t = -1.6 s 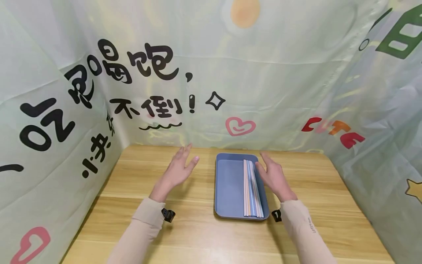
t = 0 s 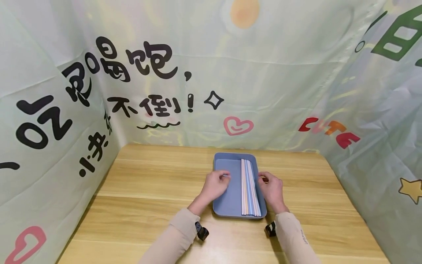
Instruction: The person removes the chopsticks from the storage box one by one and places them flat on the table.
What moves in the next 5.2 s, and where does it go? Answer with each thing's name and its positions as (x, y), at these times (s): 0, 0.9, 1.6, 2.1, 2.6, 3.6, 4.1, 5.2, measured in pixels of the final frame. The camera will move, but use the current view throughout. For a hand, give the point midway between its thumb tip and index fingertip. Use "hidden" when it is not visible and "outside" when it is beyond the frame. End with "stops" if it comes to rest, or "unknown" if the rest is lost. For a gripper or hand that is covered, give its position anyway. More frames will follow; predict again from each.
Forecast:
pale pink chopstick: (242, 186) (242, 186) (242, 186) (240, 186) (241, 186) (237, 186) (230, 176) (206, 180)
left hand: (234, 176) (243, 187) (246, 190) (244, 190) (243, 190) (244, 194) (234, 182) (210, 185)

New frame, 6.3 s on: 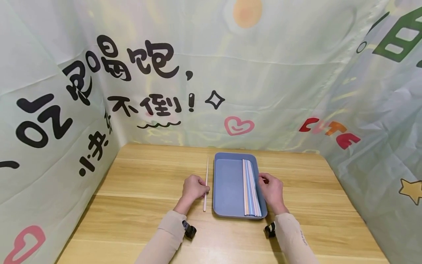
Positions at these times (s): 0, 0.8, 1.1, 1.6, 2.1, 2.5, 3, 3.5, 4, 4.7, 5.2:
left hand: (210, 190) (210, 186) (210, 185) (208, 184) (226, 171) (243, 182) (248, 189) (248, 191) (249, 192) stops

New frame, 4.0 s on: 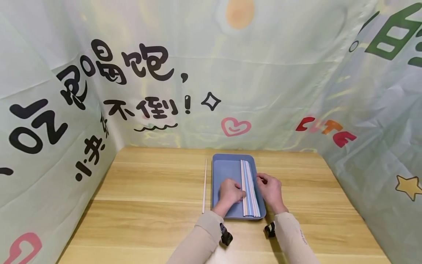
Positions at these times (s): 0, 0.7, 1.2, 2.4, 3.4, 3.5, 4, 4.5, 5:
pale pink chopstick: (243, 188) (242, 188) (241, 187) (232, 180) (206, 180) (203, 180) (197, 184) stops
left hand: (247, 193) (247, 193) (246, 195) (237, 186) (209, 185) (207, 186) (200, 189) stops

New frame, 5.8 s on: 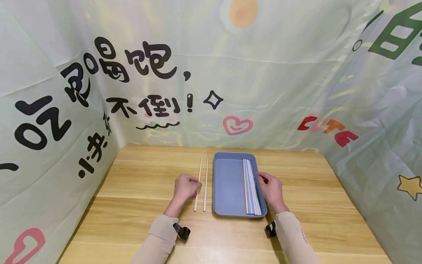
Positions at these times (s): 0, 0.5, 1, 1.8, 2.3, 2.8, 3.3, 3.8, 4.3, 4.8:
pale orange chopstick: (245, 186) (245, 186) (245, 186) (245, 186) (245, 186) (246, 186) (244, 186) (243, 187) (241, 181) (224, 175)
left hand: (203, 184) (223, 179) (237, 187) (248, 192) (251, 193) (250, 193) (249, 194) (249, 196) (246, 191) (228, 182)

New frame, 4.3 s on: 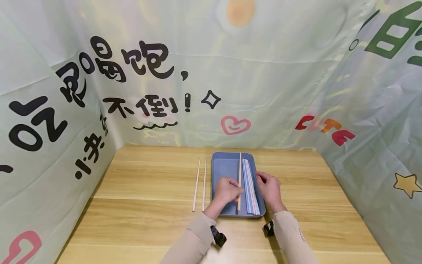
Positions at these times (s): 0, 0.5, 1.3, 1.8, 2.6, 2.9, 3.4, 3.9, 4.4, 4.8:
pale orange chopstick: (239, 181) (222, 174) (197, 178) (188, 181) stops
left hand: (245, 191) (226, 181) (199, 184) (190, 187) (189, 190) (190, 188) (203, 176) (224, 177) (240, 183) (248, 188)

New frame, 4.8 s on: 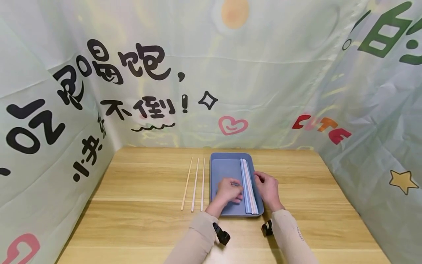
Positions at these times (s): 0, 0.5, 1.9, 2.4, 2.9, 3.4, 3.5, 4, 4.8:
blue chopstick: (243, 186) (243, 186) (240, 186) (238, 186) (235, 176) (211, 173) (208, 173) (193, 178) (181, 181)
left hand: (246, 188) (248, 192) (245, 197) (245, 195) (238, 185) (214, 177) (211, 177) (195, 180) (181, 189)

